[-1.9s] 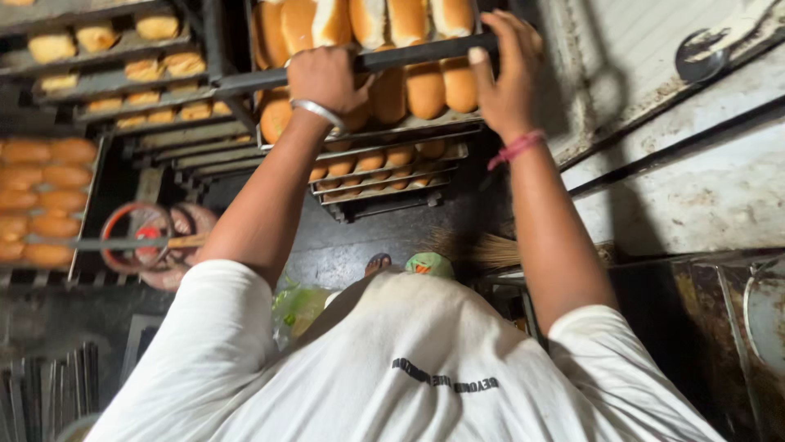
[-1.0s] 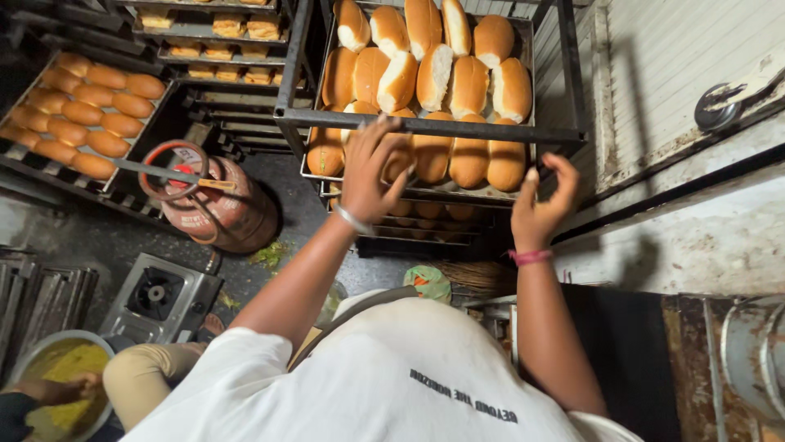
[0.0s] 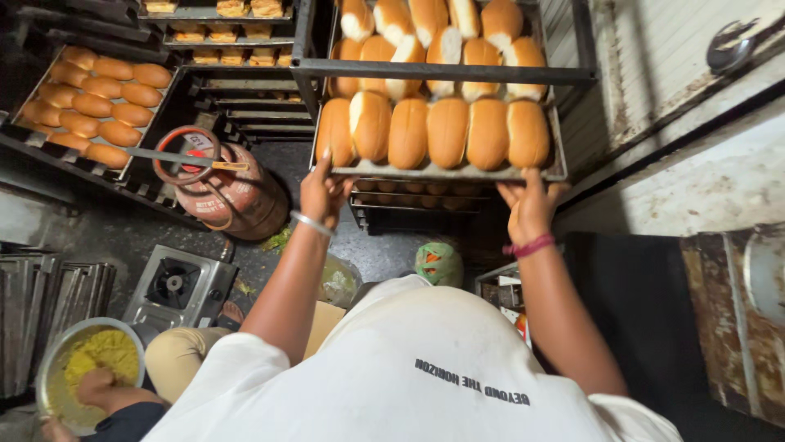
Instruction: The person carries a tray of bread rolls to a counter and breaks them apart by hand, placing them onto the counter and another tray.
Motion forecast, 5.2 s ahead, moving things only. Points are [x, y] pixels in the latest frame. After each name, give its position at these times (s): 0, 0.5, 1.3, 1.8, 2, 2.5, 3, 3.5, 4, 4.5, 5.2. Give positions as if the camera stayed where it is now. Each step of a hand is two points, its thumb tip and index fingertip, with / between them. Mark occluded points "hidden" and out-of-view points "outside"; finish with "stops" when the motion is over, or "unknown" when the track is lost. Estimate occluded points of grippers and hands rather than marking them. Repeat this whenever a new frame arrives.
metal baking tray of rolls: [439, 76] [414, 143] [409, 217] [427, 209] [433, 200] [465, 195] [550, 255] outside outside outside outside
golden bread roll: [335, 131] [310, 200] [320, 280] [327, 266] [329, 252] [349, 239] [407, 280] outside outside outside outside
golden bread roll with white side: [369, 126] [343, 193] [351, 272] [358, 263] [360, 251] [379, 244] [443, 295] outside outside outside outside
golden bread roll: [407, 133] [381, 202] [393, 277] [397, 271] [397, 262] [417, 258] [495, 322] outside outside outside outside
golden bread roll: [448, 133] [421, 201] [428, 269] [434, 269] [434, 263] [450, 266] [525, 333] outside outside outside outside
golden bread roll with white tip: [356, 17] [332, 81] [325, 156] [349, 144] [359, 126] [396, 116] [484, 160] [784, 406] outside outside outside
golden bread roll: [347, 66] [320, 132] [323, 214] [341, 200] [347, 184] [380, 174] [466, 228] outside outside outside outside
left hand: [325, 155]/[342, 158] [267, 173]/[318, 185] [292, 269]/[314, 274] [310, 256]/[322, 283] [316, 245]/[323, 267] [333, 238]/[334, 256] [388, 273]/[384, 288] outside/[536, 439] outside outside outside
right hand: [527, 172]/[561, 180] [548, 209]/[511, 215] [519, 249]/[510, 250] [536, 266]/[535, 285] [539, 273]/[535, 286] [544, 297]/[549, 306] [628, 384]/[628, 382] outside outside outside outside

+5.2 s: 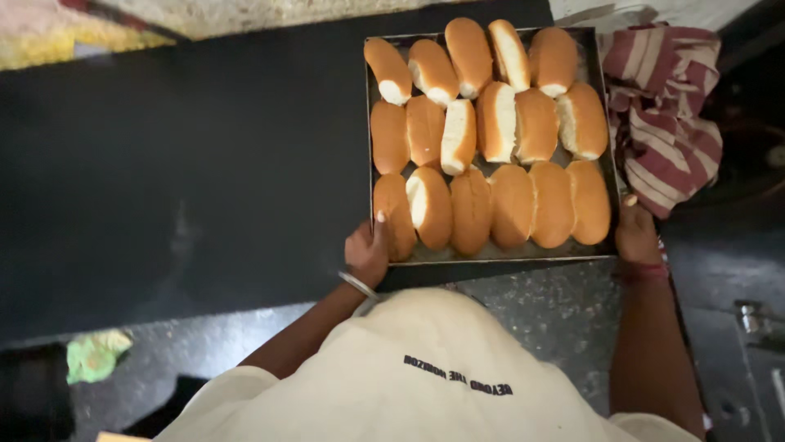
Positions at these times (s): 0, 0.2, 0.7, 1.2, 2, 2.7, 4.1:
metal baking tray of rolls: [489, 146] [482, 147] [485, 131] [492, 143] stops
golden bread roll: [392, 216] [391, 215] [397, 207] [412, 212] [394, 211] [389, 202] [211, 352]
golden bread roll with white side: [429, 207] [428, 207] [435, 199] [449, 206] [423, 210] [422, 200] [243, 291]
golden bread roll with white tip: [389, 70] [388, 75] [397, 84] [412, 97] stops
golden bread roll: [389, 136] [391, 139] [403, 144] [397, 166] stops
left hand: [380, 214]/[379, 235] [382, 212]/[378, 232] [406, 208]/[378, 231] [313, 191]/[349, 185] [418, 246]/[381, 205] [407, 243]/[373, 216] [155, 430]/[151, 390]
right hand: [630, 197]/[613, 214] [610, 197]/[602, 213] [616, 169]/[617, 166] [559, 177]/[564, 166] [432, 251]/[426, 205] [436, 240]/[424, 196] [265, 319]/[244, 284]

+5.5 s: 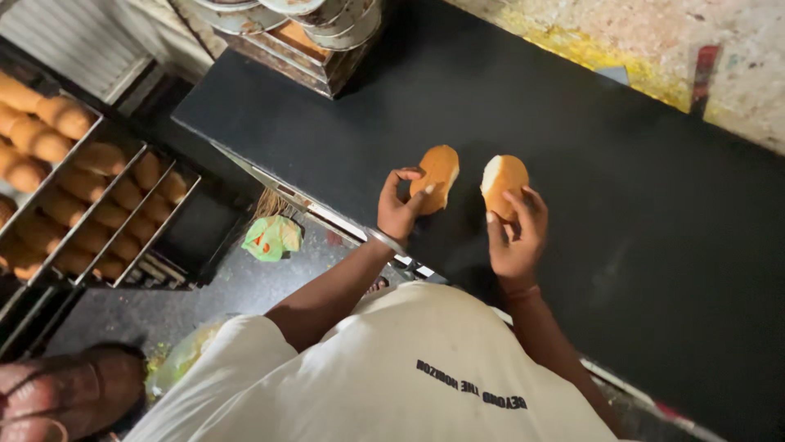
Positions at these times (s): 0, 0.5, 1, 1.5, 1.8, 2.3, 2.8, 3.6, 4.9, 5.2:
golden bread roll: [434, 178] [433, 164] [436, 164] [429, 168] [428, 170] [423, 182] [336, 161] [284, 144] [273, 135] [273, 135]
golden bread roll with white side: [504, 187] [488, 176] [475, 175] [470, 178] [469, 182] [472, 191] [469, 197] [468, 194] [461, 185] [464, 184]
left hand: [428, 189]/[418, 178] [426, 187]/[413, 168] [434, 197]/[423, 176] [439, 207]/[418, 172] [432, 205]/[414, 164] [428, 211]/[407, 166] [348, 189]/[316, 146] [304, 174]/[265, 133] [331, 239]/[282, 229] [288, 151]/[242, 141]
right hand: [490, 216]/[505, 194] [470, 210]/[484, 192] [459, 210]/[477, 191] [448, 214]/[486, 181] [449, 216]/[490, 180] [458, 218]/[492, 186] [464, 222]/[494, 191] [463, 222]/[492, 189] [457, 209]/[487, 181] [461, 211]/[486, 182]

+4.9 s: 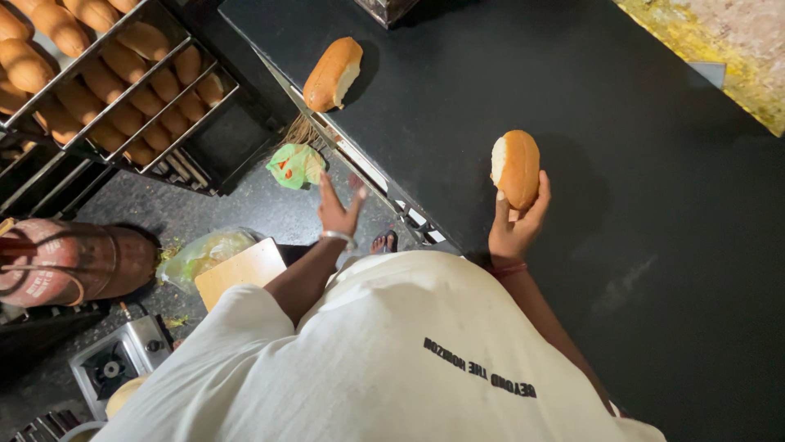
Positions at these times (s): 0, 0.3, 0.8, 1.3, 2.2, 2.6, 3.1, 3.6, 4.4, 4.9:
golden bread roll: [332, 75] [332, 75] [331, 54] [316, 59] outside outside outside outside stops
golden bread roll with white side: [515, 168] [519, 169] [536, 167] [477, 175] outside [251, 3] outside [254, 7] stops
left hand: [365, 191]/[321, 169] [347, 92]/[304, 70] [342, 83]/[311, 54] [328, 86]/[294, 51] outside [207, 4]/outside [207, 2]/outside outside [482, 235]/[513, 206] [574, 307]/[619, 281]
right hand: [502, 193]/[542, 171] [507, 196]/[542, 173] [523, 188]/[559, 176] [488, 193]/[516, 173] [233, 6]/outside [229, 37]/outside [202, 16]/outside [295, 60]/[329, 40] [525, 283]/[559, 292] [621, 354]/[661, 370]

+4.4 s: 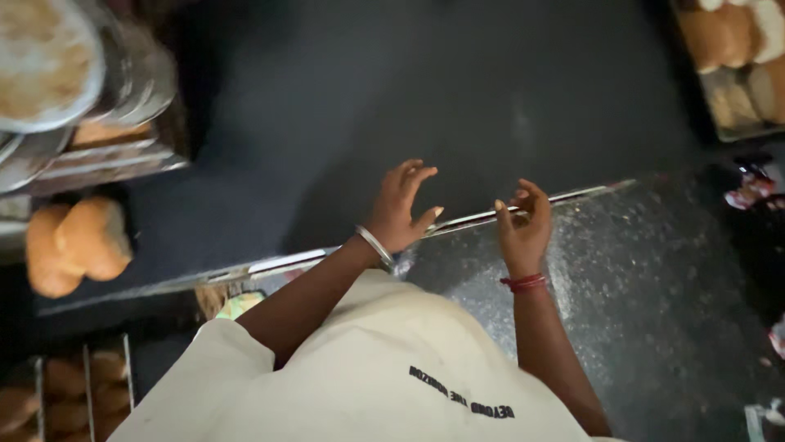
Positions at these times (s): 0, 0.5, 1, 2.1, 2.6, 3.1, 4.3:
golden bread roll: hidden outside outside [694, 65] [519, 91] [279, 290] outside
golden bread roll: hidden outside outside [775, 18] [556, 77] [318, 237] [35, 284]
left hand: [436, 209]/[430, 169] [539, 179]/[541, 134] [615, 148]/[612, 116] [688, 76]/[669, 84] [493, 124]/[479, 113] [293, 298]/[287, 280] [11, 290]/[35, 283]
right hand: [495, 202]/[520, 181] [596, 170]/[626, 151] [711, 116]/[737, 103] [757, 46]/[773, 42] [554, 111]/[539, 91] [348, 248]/[326, 198] [101, 287]/[98, 234]

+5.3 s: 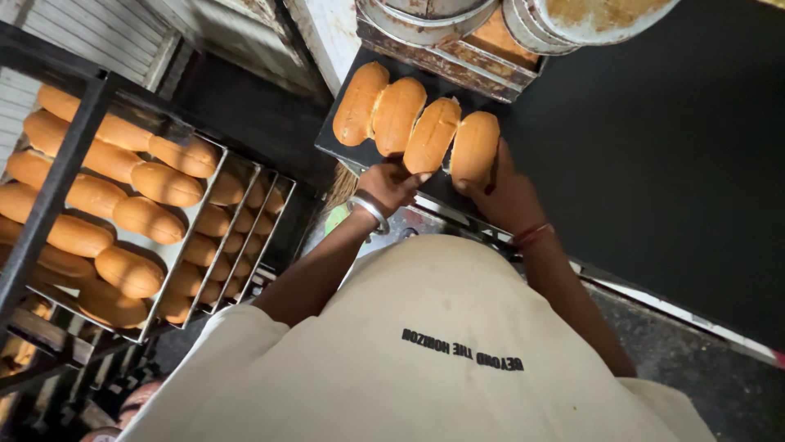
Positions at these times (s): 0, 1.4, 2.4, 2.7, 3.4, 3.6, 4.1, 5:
golden bread roll: [432, 135] [462, 125] stops
golden bread roll: [475, 151] [493, 136] stops
golden bread roll with white tip: outside outside outside outside outside outside [713, 267] [511, 217]
golden bread roll: outside outside outside outside outside outside outside [598, 190]
left hand: [422, 178]/[410, 185] outside outside outside outside outside outside [545, 254]/[539, 237]
right hand: [458, 181]/[501, 130] outside outside outside outside outside outside [694, 240]/[684, 215]

